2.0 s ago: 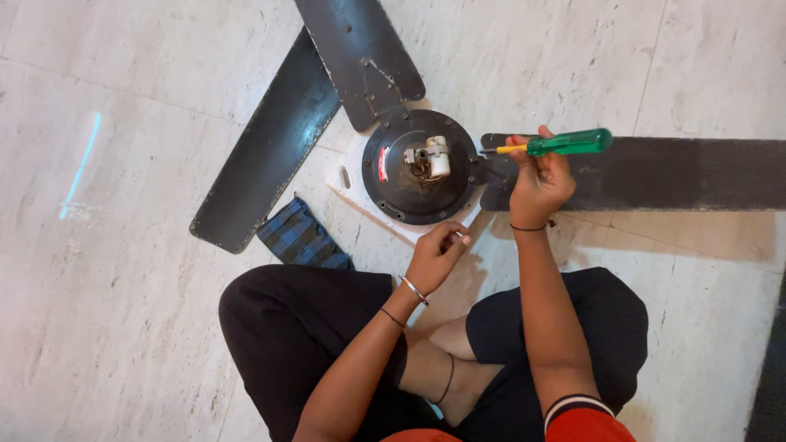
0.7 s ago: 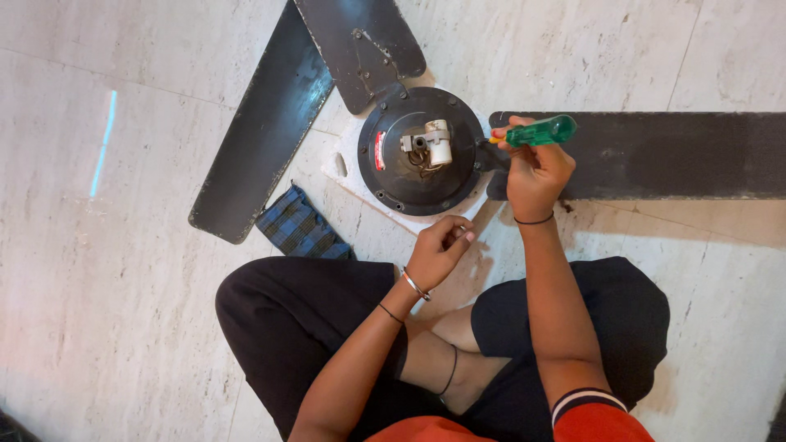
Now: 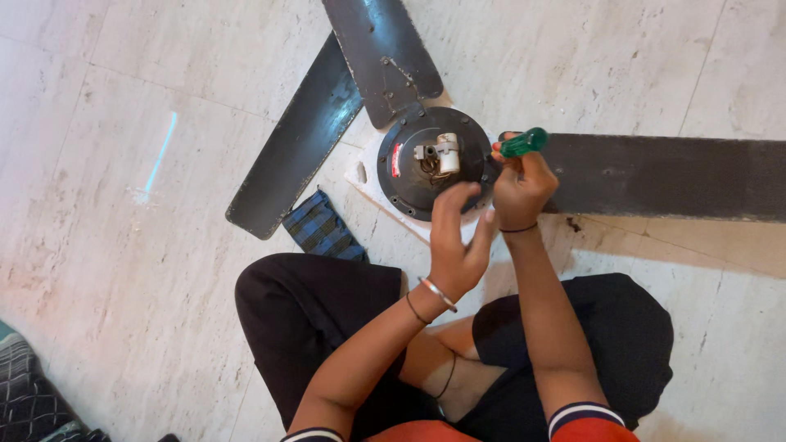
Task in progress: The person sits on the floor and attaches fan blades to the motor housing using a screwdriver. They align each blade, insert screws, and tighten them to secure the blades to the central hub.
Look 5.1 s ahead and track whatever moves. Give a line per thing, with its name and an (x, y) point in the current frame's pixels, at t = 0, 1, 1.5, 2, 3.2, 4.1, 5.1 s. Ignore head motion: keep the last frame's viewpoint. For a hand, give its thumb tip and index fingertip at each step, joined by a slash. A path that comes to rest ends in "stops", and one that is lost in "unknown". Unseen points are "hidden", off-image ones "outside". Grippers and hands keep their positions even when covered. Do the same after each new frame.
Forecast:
green-handled screwdriver: (518, 145) (497, 136) (504, 124) (533, 126) (533, 129) hidden (527, 151)
left hand: (488, 216)/(472, 192) (534, 115)/(522, 130) (552, 106)/(520, 134) (586, 105)/(546, 141) (581, 113)/(545, 140) (586, 119)/(524, 152) (596, 145)/(538, 169)
right hand: (513, 155)/(509, 138) (489, 150)/(492, 141) (492, 154)/(495, 150) (511, 149)/(517, 146) (501, 142)/(519, 136) (498, 149)/(505, 144) (506, 151)/(527, 139)

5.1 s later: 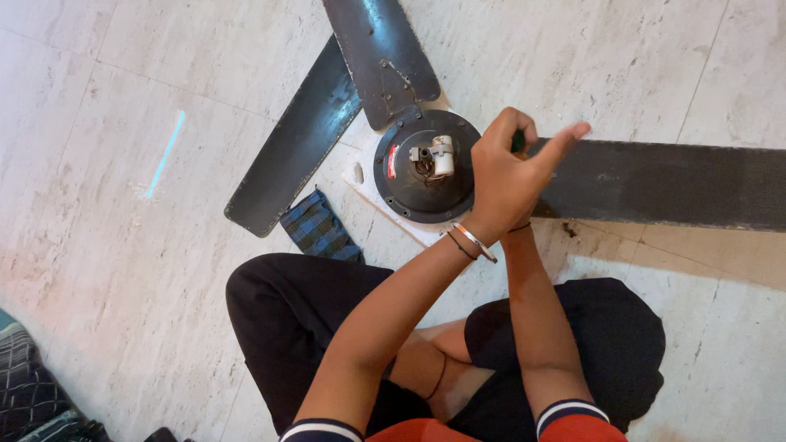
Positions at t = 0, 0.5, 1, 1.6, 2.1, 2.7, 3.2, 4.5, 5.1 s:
green-handled screwdriver: (517, 142) (519, 137) (513, 133) (519, 133) (520, 134) (512, 125) (503, 116) hidden hidden
left hand: (578, 129)/(525, 155) (557, 105)/(524, 151) (553, 107)/(521, 142) (565, 108)/(521, 155) (563, 102)/(522, 151) (544, 94)/(521, 136) (536, 91)/(519, 123) (533, 90)/(520, 115) (579, 124)/(511, 150)
right hand: (500, 147)/(520, 135) (492, 152)/(496, 146) (485, 151)/(489, 156) (493, 147)/(501, 154) (495, 152)/(503, 156) (482, 153)/(491, 148) (486, 159)/(490, 156) (492, 149)/(497, 154) (484, 149)/(489, 152)

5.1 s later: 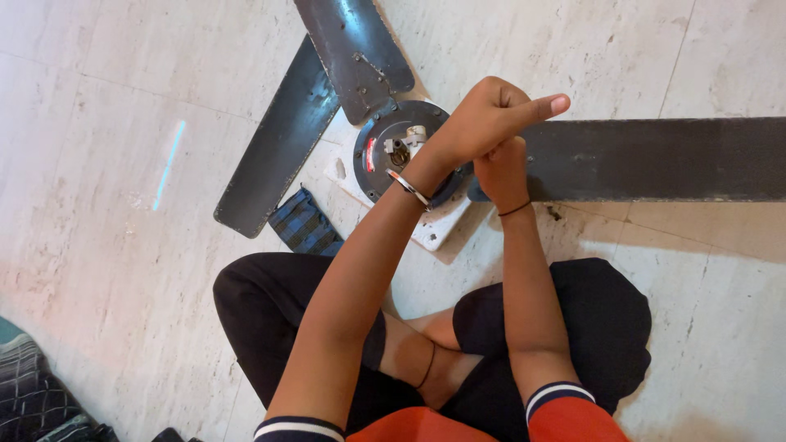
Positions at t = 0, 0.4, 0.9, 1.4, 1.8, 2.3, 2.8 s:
green-handled screwdriver: hidden (487, 113) (486, 109) (504, 107) hidden hidden hidden
left hand: (559, 107)/(493, 137) (518, 75)/(492, 126) (515, 73)/(502, 112) (553, 84)/(521, 114) (552, 108)/(495, 130) (556, 113)/(506, 129) (547, 96)/(527, 119)

